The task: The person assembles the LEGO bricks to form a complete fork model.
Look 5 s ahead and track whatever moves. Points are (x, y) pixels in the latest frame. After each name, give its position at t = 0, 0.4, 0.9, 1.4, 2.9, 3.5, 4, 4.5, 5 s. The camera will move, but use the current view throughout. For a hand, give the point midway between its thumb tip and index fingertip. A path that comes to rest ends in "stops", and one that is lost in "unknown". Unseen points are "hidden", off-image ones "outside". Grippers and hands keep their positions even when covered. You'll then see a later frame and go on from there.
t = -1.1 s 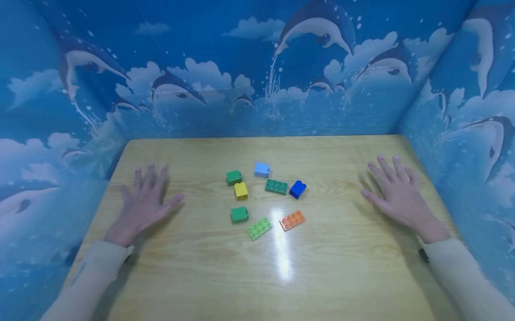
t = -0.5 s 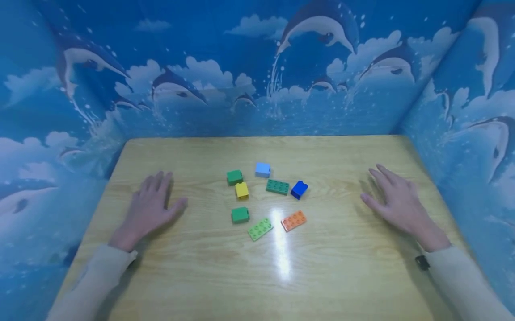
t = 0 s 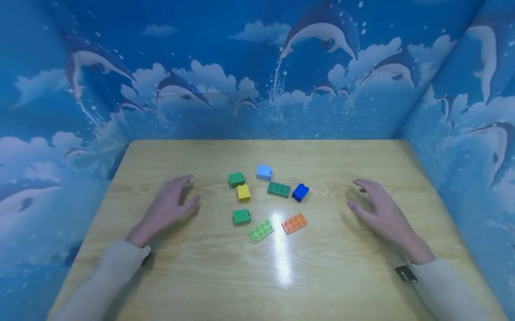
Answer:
green square brick: (237, 179) (237, 179) (237, 179) (237, 179) (226, 184) (219, 193) (210, 200) stops
green square brick: (241, 217) (241, 217) (241, 217) (241, 217) (241, 217) (241, 220) (238, 217) (233, 212) (226, 201)
left hand: (194, 186) (207, 183) (220, 179) (230, 178) (223, 186) (216, 193) (208, 200) stops
right hand: (351, 192) (341, 198) (308, 206) (275, 213) (245, 218) (244, 220) (240, 217) (234, 213) (226, 203)

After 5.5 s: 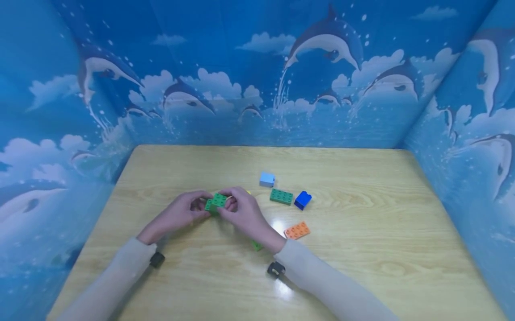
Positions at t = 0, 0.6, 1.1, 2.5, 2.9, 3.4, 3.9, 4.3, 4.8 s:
lime green flat plate: (257, 245) (257, 245) (257, 245) (257, 245) (257, 245) (257, 245) (257, 245) (257, 245) (269, 237)
left hand: (211, 207) (212, 208) (211, 207) (204, 205) (196, 213) (212, 229) (236, 237) (250, 242) (258, 244)
right hand: (218, 203) (211, 202) (208, 201) (211, 196) (226, 195) (256, 203) (292, 218) (305, 226) (301, 232)

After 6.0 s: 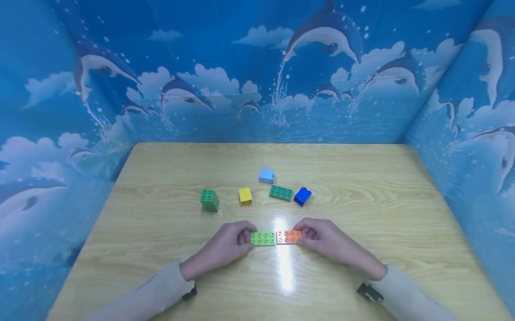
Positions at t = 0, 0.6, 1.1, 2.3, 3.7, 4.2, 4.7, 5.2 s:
dark blue square brick: (303, 196) (303, 196) (303, 196) (303, 196) (303, 197) (304, 200) (303, 203) (305, 209)
right hand: (295, 237) (294, 239) (293, 239) (301, 216) (305, 197) (305, 199) (307, 198) (307, 207)

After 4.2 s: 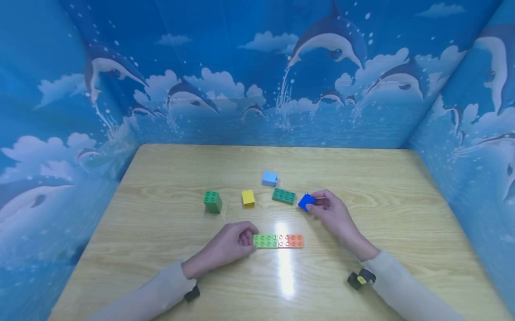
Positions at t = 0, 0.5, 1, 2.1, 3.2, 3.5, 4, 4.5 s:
dark blue square brick: (307, 203) (306, 206) (308, 212) (302, 234) (300, 239) stops
right hand: (308, 202) (310, 201) (310, 210) (301, 236) (300, 241) stops

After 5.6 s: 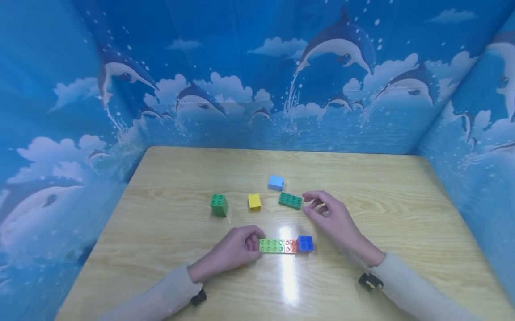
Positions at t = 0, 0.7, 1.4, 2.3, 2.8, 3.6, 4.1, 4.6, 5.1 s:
light blue square brick: (276, 183) (276, 183) (276, 183) (289, 178) (294, 186) (293, 208) (291, 229) (287, 241) (287, 242)
right hand: (303, 203) (286, 184) (279, 184) (293, 179) (296, 186) (292, 205) (288, 227) (283, 243) (285, 245)

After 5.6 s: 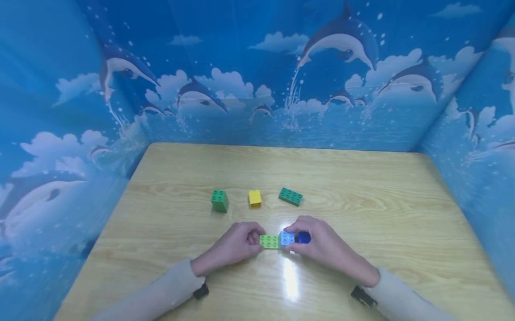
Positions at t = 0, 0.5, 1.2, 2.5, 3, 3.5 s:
yellow square brick: (255, 199) (255, 199) (255, 199) (255, 198) (259, 200) (263, 206)
left hand: (262, 244) (263, 244) (256, 221) (254, 196) (257, 199) (261, 206)

